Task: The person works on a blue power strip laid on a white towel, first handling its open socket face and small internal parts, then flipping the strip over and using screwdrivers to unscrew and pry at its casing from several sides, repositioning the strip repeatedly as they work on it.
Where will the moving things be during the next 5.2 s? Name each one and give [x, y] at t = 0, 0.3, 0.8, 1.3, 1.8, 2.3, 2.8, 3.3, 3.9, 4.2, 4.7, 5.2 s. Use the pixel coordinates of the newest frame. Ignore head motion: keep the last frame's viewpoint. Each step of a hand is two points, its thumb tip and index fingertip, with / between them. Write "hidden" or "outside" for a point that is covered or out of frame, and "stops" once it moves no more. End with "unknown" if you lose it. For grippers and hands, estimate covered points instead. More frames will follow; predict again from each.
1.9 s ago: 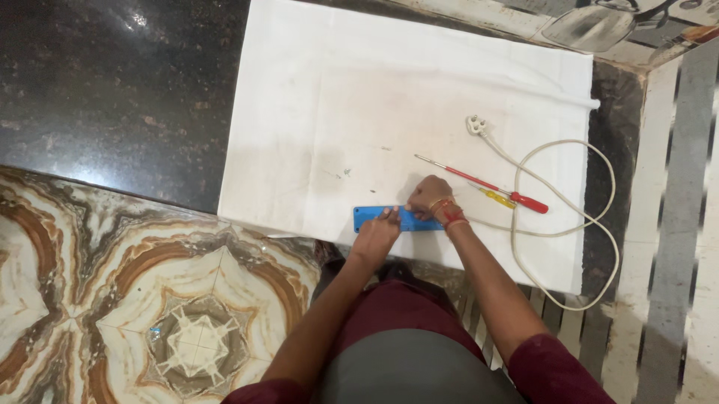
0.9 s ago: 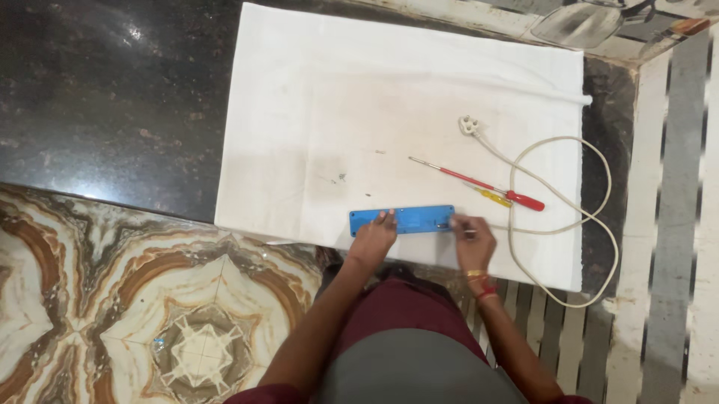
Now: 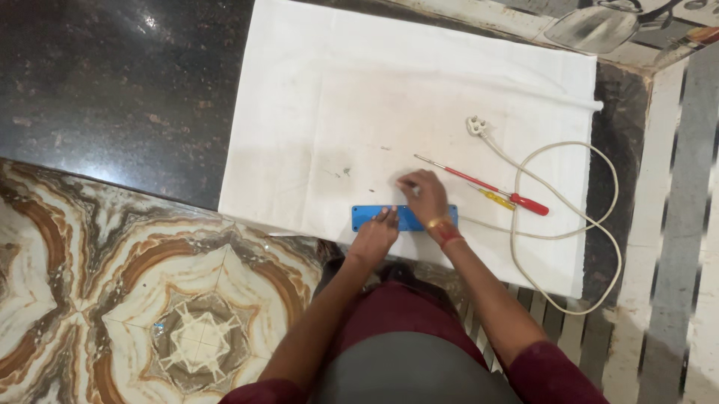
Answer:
small metal screw: hidden hidden hidden [359, 166] [424, 193] [437, 207] [444, 208] [444, 207] [442, 206] [432, 226] [408, 231] [406, 229]
right hand: [398, 182]/[399, 180] [360, 174]/[360, 169] [350, 167]/[341, 166] [357, 162]/[355, 159] [429, 199]/[425, 190] [440, 220]/[444, 207] [447, 221]/[446, 200] [447, 220]/[444, 200] [448, 213]/[444, 203] [433, 228]/[435, 221] [409, 232]/[411, 226] [408, 232]/[406, 226]

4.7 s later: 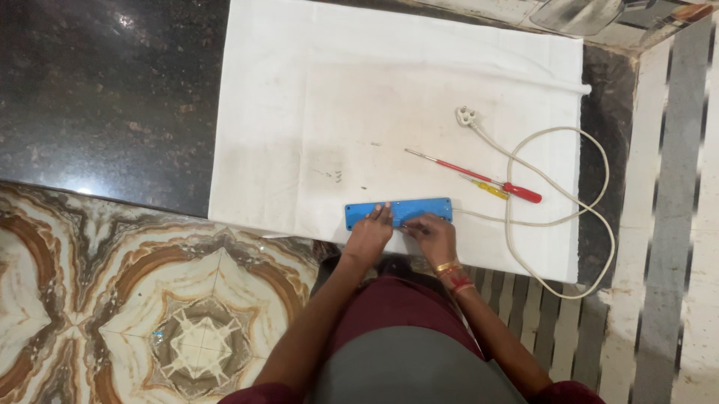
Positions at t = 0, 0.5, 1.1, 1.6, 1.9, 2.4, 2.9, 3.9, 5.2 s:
right hand: [404, 226]/[406, 220] [403, 226]/[401, 220] [402, 222]/[402, 218] [403, 221]/[402, 216] [400, 221]/[404, 217] [401, 221]/[405, 217] [401, 220]/[402, 216] [397, 211]/[400, 214] [429, 221]/[425, 189]

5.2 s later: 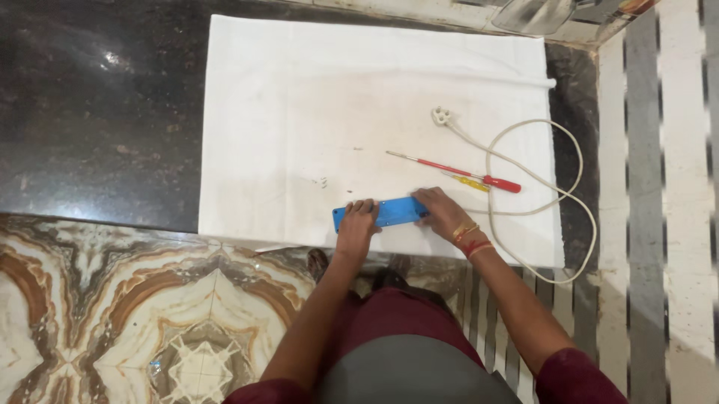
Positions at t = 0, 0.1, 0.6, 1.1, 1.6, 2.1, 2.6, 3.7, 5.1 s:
long red screwdriver: [463, 173] [463, 173] [463, 173] [463, 173] [463, 173] [463, 173] [461, 174] [443, 150] [453, 178]
right hand: [418, 222]/[410, 191] [418, 221]/[410, 191] [413, 225]/[408, 194] [386, 224]/[393, 200] [382, 229]/[387, 201] [386, 227]/[395, 196] [501, 187]/[496, 168] [455, 148]/[477, 112] [482, 171]/[515, 142]

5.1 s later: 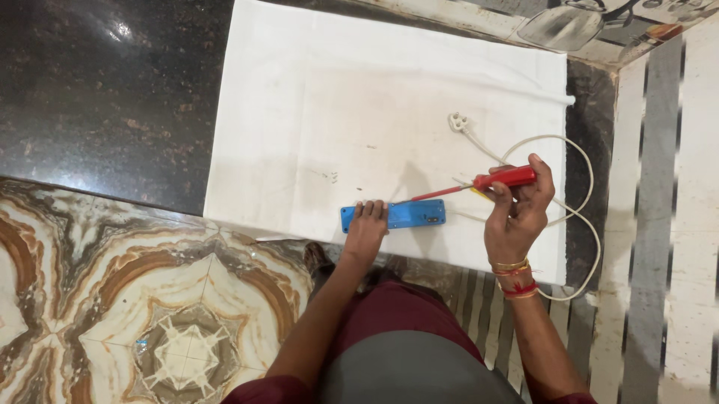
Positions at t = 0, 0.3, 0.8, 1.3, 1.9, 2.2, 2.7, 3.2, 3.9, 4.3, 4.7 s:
long red screwdriver: [470, 186] [466, 188] [439, 193] [429, 195] [426, 194] [427, 195] [424, 189] [426, 187] [436, 202] [421, 197] [421, 191]
right hand: [497, 182]/[534, 156] [491, 185]/[526, 159] [456, 189]/[463, 167] [437, 196]/[441, 173] [428, 192]/[432, 167] [433, 189]/[436, 174] [425, 183]/[436, 165] [431, 183]/[440, 167] [423, 189]/[447, 178] [435, 197]/[424, 177] [420, 189]/[429, 165]

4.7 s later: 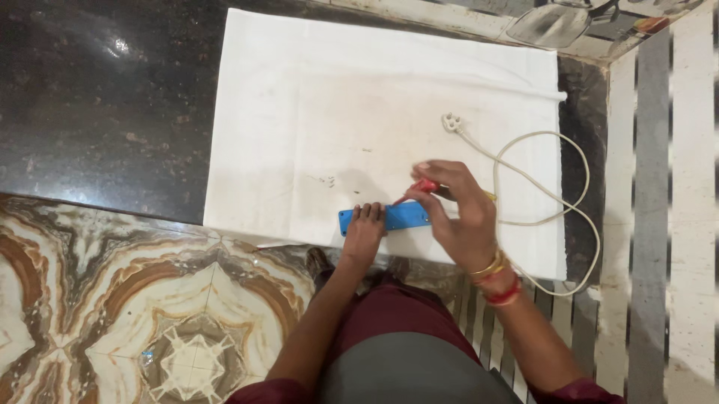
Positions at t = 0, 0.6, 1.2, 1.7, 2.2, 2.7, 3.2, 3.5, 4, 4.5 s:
long red screwdriver: [415, 191] [422, 196] [412, 197] [419, 198] [433, 199] [426, 202] [432, 199] [423, 197] [431, 195] [431, 210]
right hand: [414, 189]/[421, 166] [423, 188]/[430, 165] [420, 194]/[416, 180] [439, 208]/[440, 202] [438, 205]/[464, 195] [452, 211]/[455, 206] [444, 209]/[447, 175] [460, 204]/[458, 195] [442, 199]/[461, 190] [461, 214]/[453, 203]

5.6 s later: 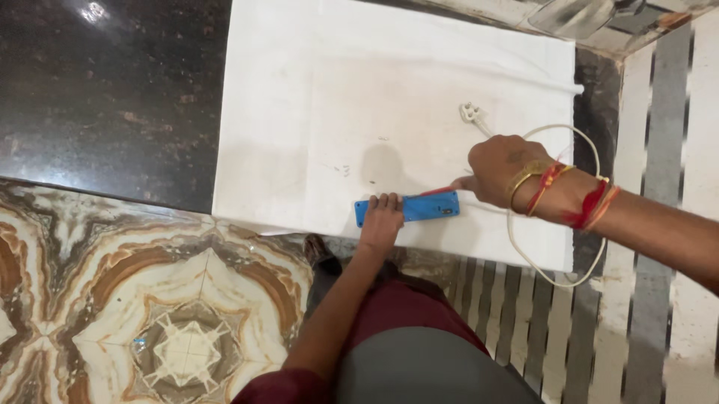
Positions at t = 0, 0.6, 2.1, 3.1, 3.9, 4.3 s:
long red screwdriver: [448, 189] [446, 188] [452, 202] [458, 196] [464, 205] [472, 195]
left hand: [397, 221]/[396, 195] [397, 224]/[397, 198] [393, 238]/[399, 206] [406, 229]/[404, 227] [401, 223]/[402, 204] [406, 225]/[404, 224]
right hand: [456, 188]/[494, 180] [465, 189]/[468, 187] [482, 213]/[463, 193] [494, 204]/[477, 188] [511, 217]/[475, 197] [489, 194]/[489, 189]

